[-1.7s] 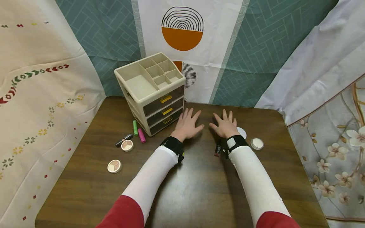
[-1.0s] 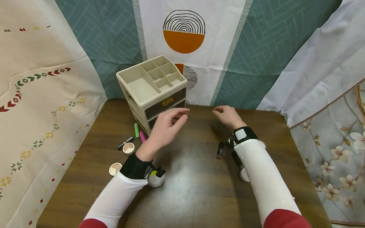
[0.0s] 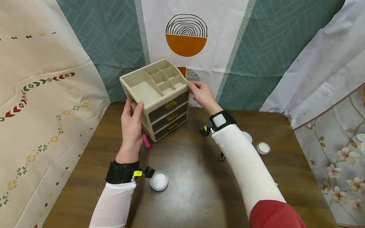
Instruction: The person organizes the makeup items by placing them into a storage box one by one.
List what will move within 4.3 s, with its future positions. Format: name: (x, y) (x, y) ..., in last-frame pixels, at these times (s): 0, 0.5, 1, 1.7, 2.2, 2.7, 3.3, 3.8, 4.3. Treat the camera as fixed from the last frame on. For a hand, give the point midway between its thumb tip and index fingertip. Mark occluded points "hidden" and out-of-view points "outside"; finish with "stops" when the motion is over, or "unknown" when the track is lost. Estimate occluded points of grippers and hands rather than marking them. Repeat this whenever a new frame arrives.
cream makeup storage box: (158, 99) (158, 100) (160, 100) (172, 102) (186, 101) (190, 99) stops
clear drawer with gold handle: (168, 104) (169, 105) (169, 105) (176, 110) (188, 110) (190, 108) stops
left hand: (132, 100) (137, 99) (138, 98) (145, 100) (160, 97) (164, 93) stops
right hand: (186, 82) (185, 81) (186, 83) (198, 94) (214, 98) (216, 99) (219, 100) (218, 100) (212, 118)

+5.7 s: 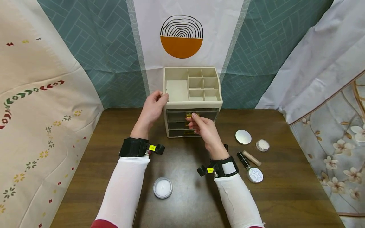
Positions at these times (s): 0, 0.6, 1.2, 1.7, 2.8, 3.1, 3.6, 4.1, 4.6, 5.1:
clear drawer with gold handle: (192, 114) (193, 116) (194, 117) (194, 119) stops
right hand: (188, 117) (189, 124) (190, 127) (190, 132) (191, 136) (193, 141) (215, 146) (238, 145) (251, 152) (249, 157)

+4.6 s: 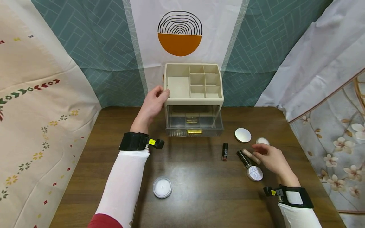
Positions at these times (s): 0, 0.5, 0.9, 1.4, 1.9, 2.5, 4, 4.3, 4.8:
beige concealer tube: (251, 156) (251, 156) (250, 155) (250, 155) (251, 152) (251, 148) (238, 129) (236, 125) (231, 121)
right hand: (251, 150) (248, 155) (248, 156) (248, 155) (249, 149) (248, 145) (237, 122) (235, 118) (231, 113)

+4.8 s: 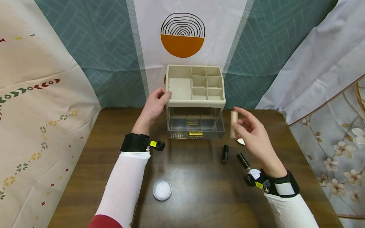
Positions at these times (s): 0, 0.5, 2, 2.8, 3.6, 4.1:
beige concealer tube: (234, 124) (216, 117) (193, 116) (185, 118) (175, 122) (174, 124)
right hand: (232, 116) (214, 109) (189, 110) (181, 113) (171, 119) (171, 119)

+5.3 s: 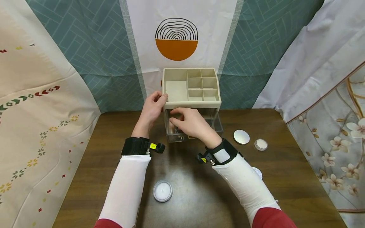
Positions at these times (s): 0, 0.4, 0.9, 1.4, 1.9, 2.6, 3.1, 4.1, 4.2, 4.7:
right hand: (168, 116) (172, 114) (191, 112) (214, 115) (227, 124) (242, 139) (243, 148) (240, 155) (240, 155) (239, 158)

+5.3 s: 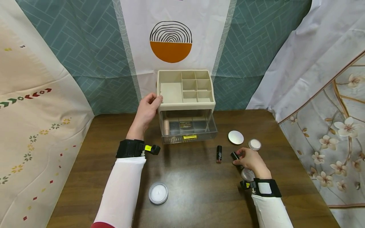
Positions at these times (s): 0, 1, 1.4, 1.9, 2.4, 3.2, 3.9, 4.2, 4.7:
black-capped lip gloss tube: (238, 160) (238, 159) (238, 152) (235, 139) (231, 131) (221, 123) (204, 117) (197, 117) (184, 121)
right hand: (235, 159) (236, 156) (236, 148) (233, 132) (229, 122) (218, 116) (200, 112) (191, 114) (178, 119)

